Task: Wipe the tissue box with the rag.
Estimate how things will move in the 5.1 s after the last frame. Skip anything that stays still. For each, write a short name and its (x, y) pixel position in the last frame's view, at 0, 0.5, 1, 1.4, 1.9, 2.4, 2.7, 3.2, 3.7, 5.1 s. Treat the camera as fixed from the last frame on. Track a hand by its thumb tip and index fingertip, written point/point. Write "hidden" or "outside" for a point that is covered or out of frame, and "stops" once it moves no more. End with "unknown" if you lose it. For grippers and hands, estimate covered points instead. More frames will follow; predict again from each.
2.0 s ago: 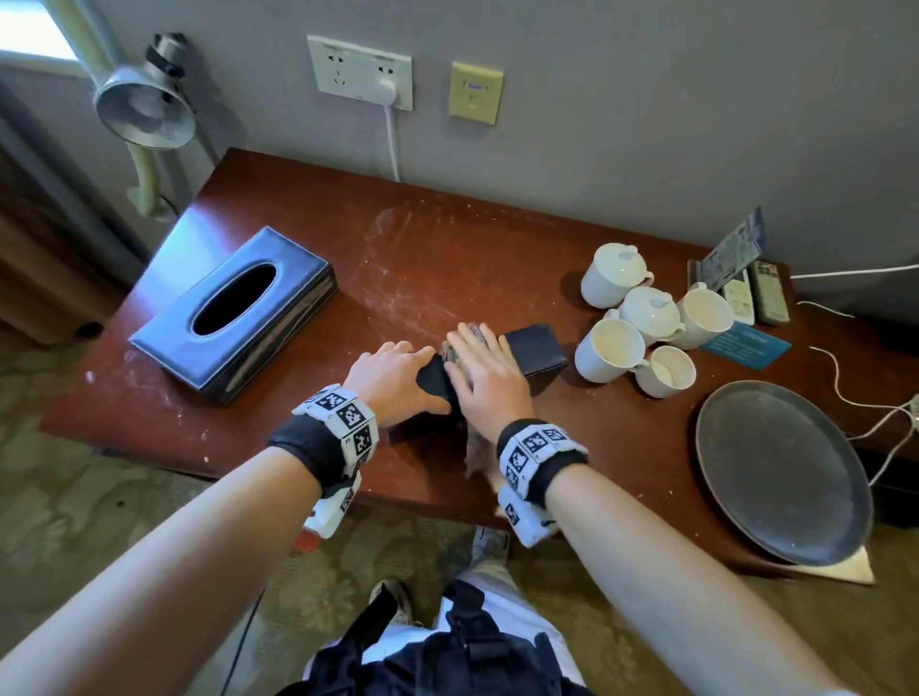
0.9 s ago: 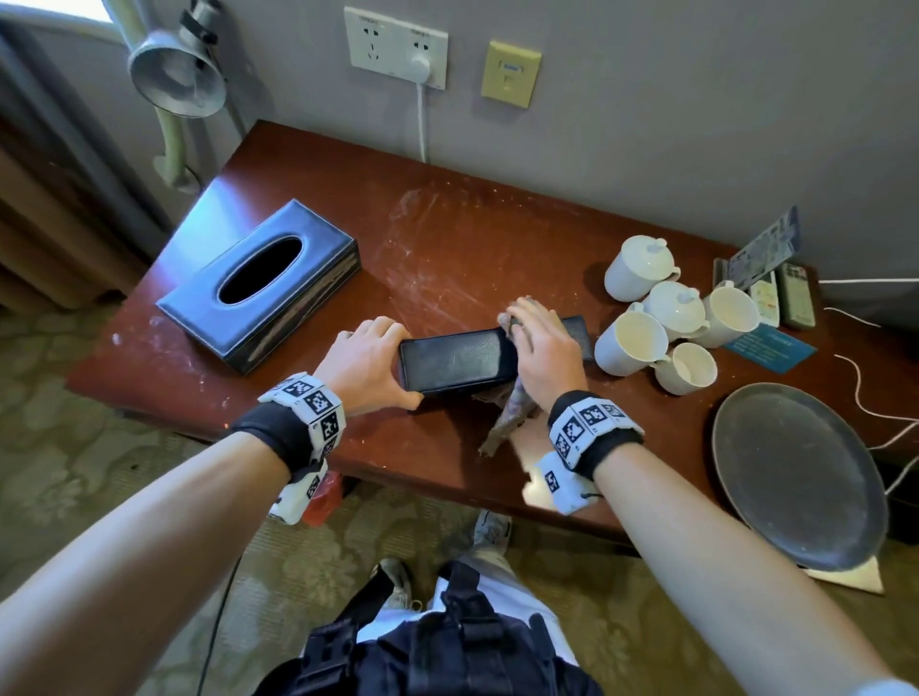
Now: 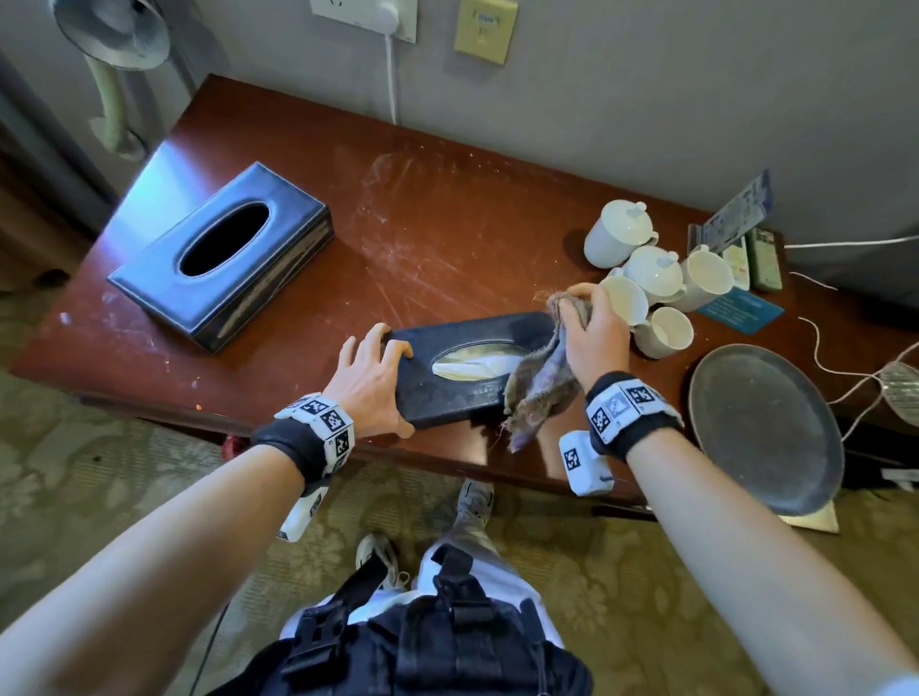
dark navy tissue box with white tissues: (482, 367) (479, 353) (477, 350) (476, 350) (476, 354) (464, 343) stops
frayed gray-purple rag: (541, 376) (481, 396) (469, 391) (435, 382) (539, 367) (512, 339) (482, 339) (423, 327) (413, 333) (437, 333)
left hand: (415, 437)/(404, 351) (424, 416)/(393, 325) (414, 423)/(391, 328) (401, 425)/(391, 328) (422, 415)/(403, 318) (408, 398)/(383, 303) (408, 398)/(377, 302) (410, 397)/(357, 290) (410, 398)/(360, 291) (409, 403)/(377, 304)
right hand: (566, 302)/(566, 293) (452, 379)/(457, 355) (427, 392)/(427, 369) (406, 405)/(399, 382) (533, 302)/(537, 283) (501, 300)/(505, 270) (475, 305)/(472, 278) (394, 348)/(383, 317) (401, 379)/(378, 358) (418, 383)/(394, 367)

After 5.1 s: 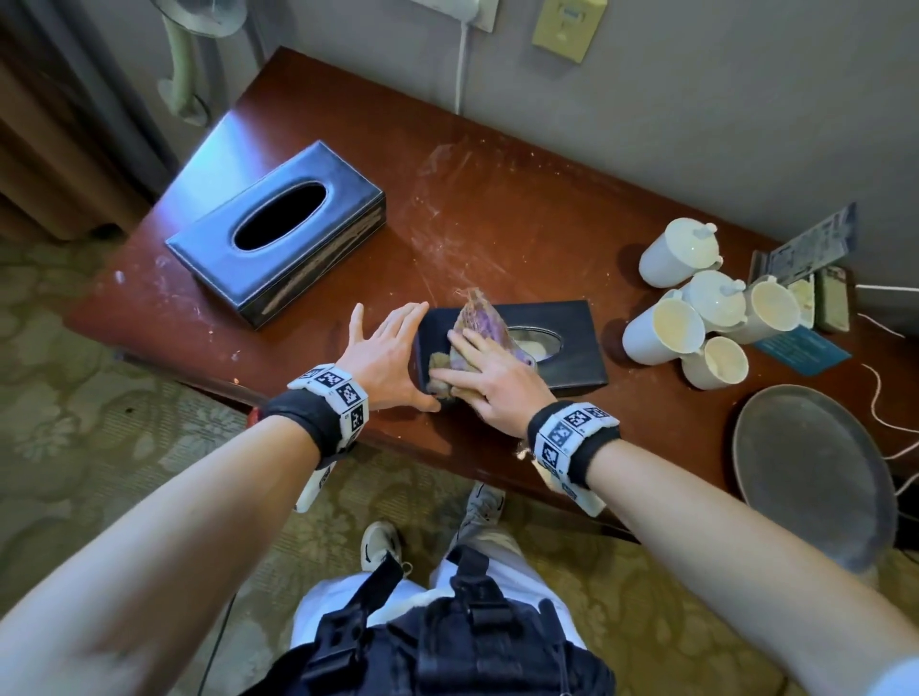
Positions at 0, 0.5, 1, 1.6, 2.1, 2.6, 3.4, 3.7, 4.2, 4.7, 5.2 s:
dark navy tissue box with white tissues: (513, 346) (506, 347) (504, 327) (528, 321) (542, 300) (561, 277) (579, 239) (585, 228) (587, 237) stops
frayed gray-purple rag: (481, 337) (548, 394) (557, 380) (552, 402) (563, 394) (599, 343) (618, 295) (604, 283) (482, 288) (355, 304) (339, 310)
left hand: (444, 405)/(423, 300) (446, 401)/(431, 301) (465, 396)/(428, 297) (492, 375)/(477, 313) (526, 359)/(497, 310) (555, 328)/(526, 285) (580, 281)/(549, 240) (594, 269)/(581, 228) (476, 286)/(478, 254) (338, 310)/(345, 265) (302, 267)/(293, 234)
right hand: (456, 386)/(433, 367) (557, 364)/(554, 335) (601, 326)/(593, 308) (570, 361)/(578, 339) (582, 346)/(579, 323) (620, 293)/(618, 269) (640, 247)/(638, 228) (628, 232)/(627, 214) (497, 274)/(503, 225) (360, 292)/(358, 269) (361, 292)/(353, 274)

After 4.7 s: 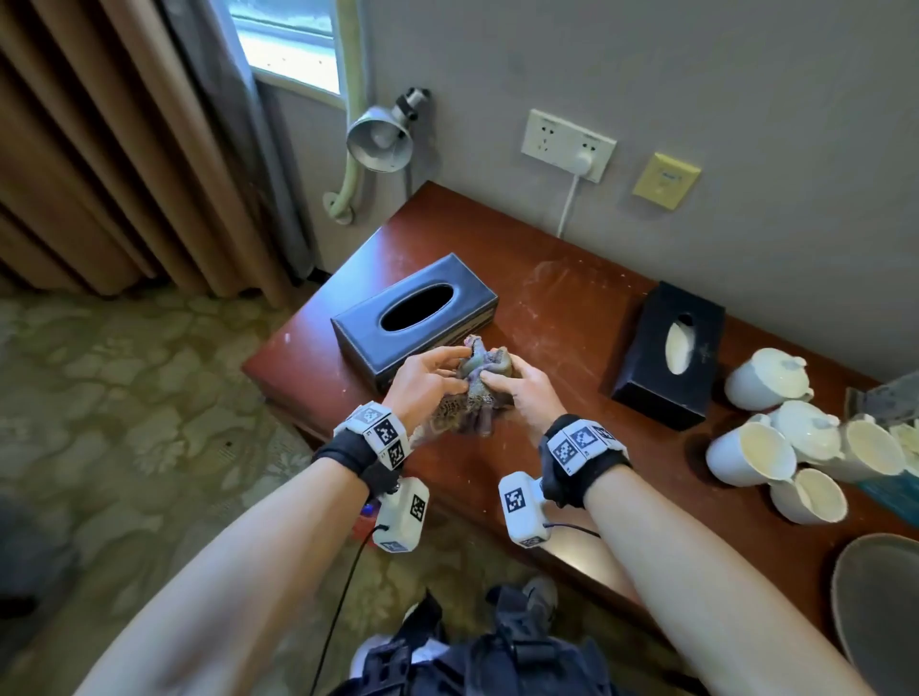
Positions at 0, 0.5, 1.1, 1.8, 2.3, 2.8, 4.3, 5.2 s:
empty stitched leather tissue box: (416, 316) (416, 316) (417, 317) (435, 337) (486, 391) (570, 464) (589, 461) (590, 460)
frayed gray-purple rag: (474, 387) (456, 389) (505, 406) (523, 406) (564, 451) (639, 515) (635, 485) (632, 513)
left hand: (461, 390)/(471, 355) (436, 352)/(431, 325) (407, 367)/(389, 315) (424, 393)/(403, 328) (467, 452)/(458, 375) (541, 530)/(545, 441) (538, 514)/(525, 414) (536, 514)/(521, 416)
right hand: (480, 378)/(479, 359) (477, 378)/(472, 362) (521, 393)/(516, 381) (542, 390)/(553, 371) (580, 431)/(576, 417) (665, 500)/(676, 485) (626, 488)/(623, 464) (575, 487)/(576, 461)

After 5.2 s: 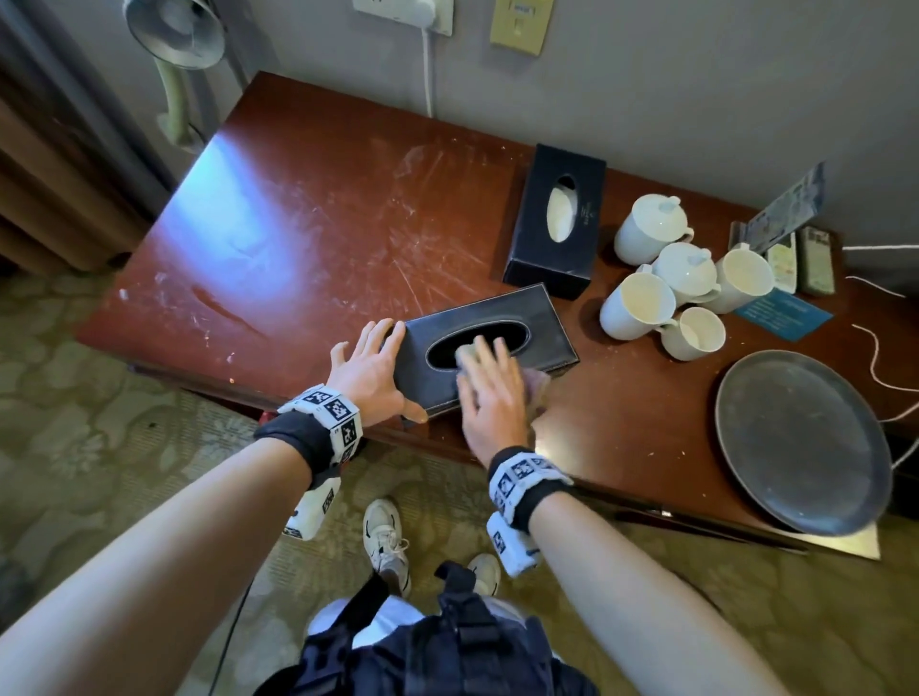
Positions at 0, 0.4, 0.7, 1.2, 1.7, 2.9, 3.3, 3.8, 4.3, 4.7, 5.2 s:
empty stitched leather tissue box: (480, 347) (475, 346) (476, 349) (477, 349) (478, 348) (470, 348) (470, 348) (471, 349) (471, 350) (472, 351) (463, 334)
frayed gray-purple rag: (520, 387) (507, 386) (519, 392) (547, 357) (496, 330) (443, 339) (442, 345) (446, 363) (516, 363) (516, 355) (522, 307)
left hand: (429, 412)/(399, 320) (417, 417)/(380, 318) (417, 419)/(377, 325) (420, 417)/(378, 321) (421, 416)/(379, 321) (421, 416)/(364, 318) (419, 417)/(365, 321) (414, 422)/(371, 322) (414, 421)/(378, 322) (425, 419)/(407, 315) (414, 358)/(395, 314)
right hand: (461, 377)/(460, 352) (446, 385)/(446, 358) (498, 375)/(491, 347) (531, 311)/(539, 279) (475, 341)/(460, 303) (402, 364)/(386, 343) (404, 390)/(388, 370) (420, 414)/(400, 398) (521, 306)/(511, 285) (506, 311)/(495, 286) (521, 284)/(516, 248)

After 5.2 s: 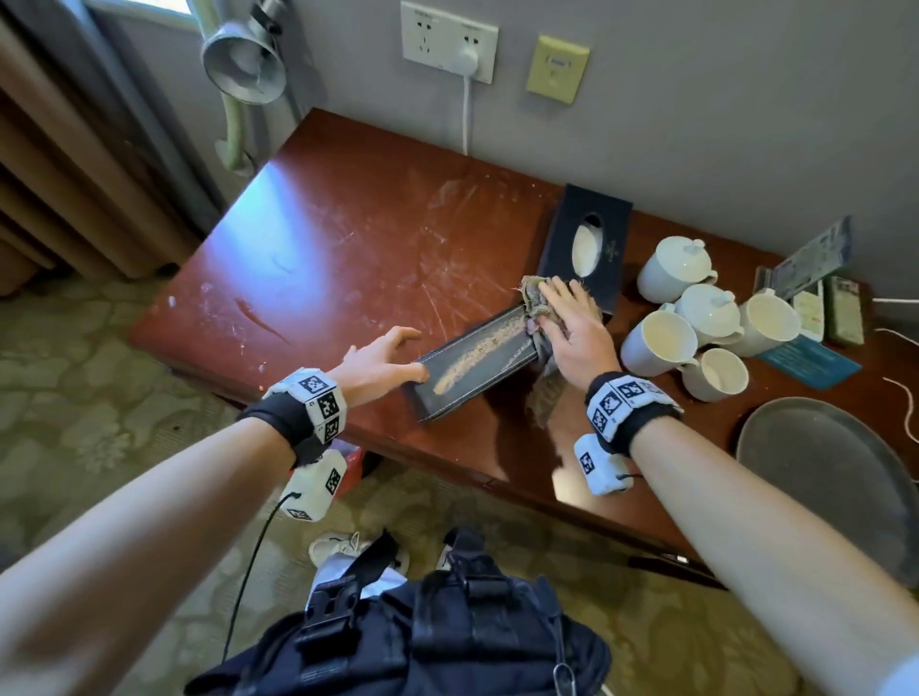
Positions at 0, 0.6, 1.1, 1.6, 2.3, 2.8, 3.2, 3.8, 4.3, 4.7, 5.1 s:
empty stitched leather tissue box: (485, 359) (473, 340) (475, 337) (472, 339) stops
frayed gray-purple rag: (544, 337) (478, 338) (491, 314) (501, 312) (514, 295) (459, 323) (460, 318) (429, 337) (439, 324) (409, 329) (414, 332)
left hand: (436, 378)/(421, 336) (411, 383)/(402, 318) (414, 380)/(401, 313) (416, 385)/(397, 329) (406, 377)/(387, 324) (407, 376)/(388, 325) (409, 375)/(388, 323) (409, 376)/(377, 329) (408, 376)/(374, 333) stops
right hand: (544, 314)/(541, 280) (485, 328)/(472, 289) (482, 321)/(475, 300) (489, 314)/(486, 297) (501, 309)/(499, 286) (436, 328)/(430, 303) (432, 328)/(429, 310) (402, 356)/(395, 337) (406, 350)/(397, 332) (389, 358)/(371, 340) (391, 361)/(376, 345)

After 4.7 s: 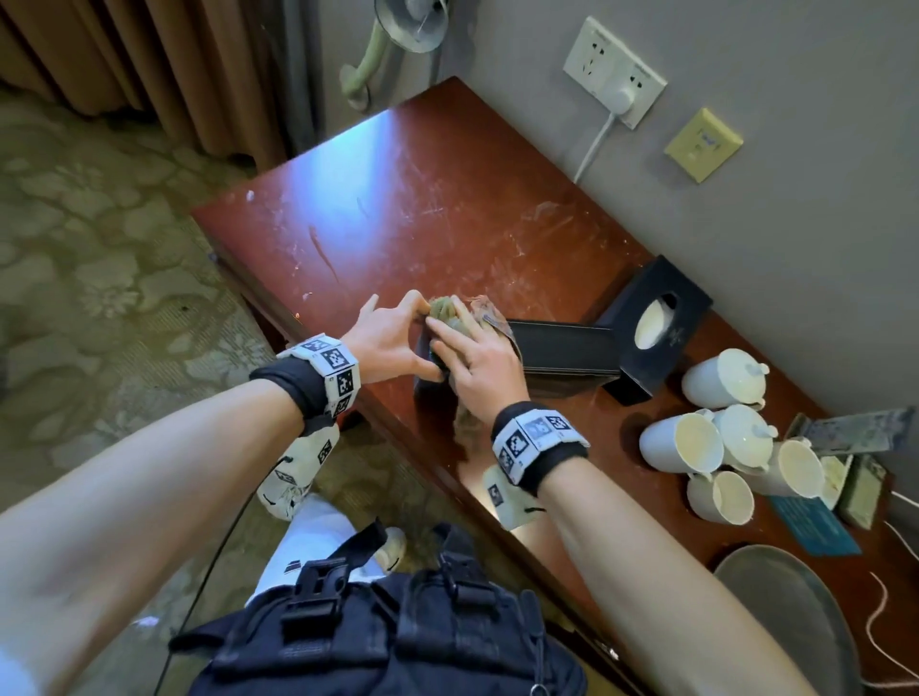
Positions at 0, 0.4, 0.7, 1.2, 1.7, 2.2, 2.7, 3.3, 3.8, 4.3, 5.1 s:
empty stitched leather tissue box: (520, 356) (521, 356) (521, 355) (516, 354) (520, 356) (520, 355) (514, 359) (515, 355) (494, 324) (551, 309) (563, 331)
frayed gray-purple rag: (468, 327) (472, 332) (485, 334) (591, 364) (510, 354) (577, 354) (539, 338) (530, 337) (554, 346) (579, 345) (641, 278)
left hand: (448, 374)/(428, 319) (444, 373)/(429, 320) (442, 374)/(431, 319) (441, 375)/(431, 317) (440, 375)/(430, 318) (440, 375)/(432, 321) (441, 374)/(432, 319) (438, 374)/(431, 313) (475, 338)/(471, 271) (549, 318)/(594, 235) (555, 321)/(565, 248)
right hand: (438, 346)/(428, 322) (439, 350)/(430, 328) (447, 345)/(439, 324) (574, 358)/(567, 338) (501, 352)/(498, 330) (576, 331)/(615, 317) (528, 325)/(555, 301) (518, 327)/(543, 305) (561, 303)/(576, 296) (631, 286)/(622, 279) (636, 274)/(647, 248)

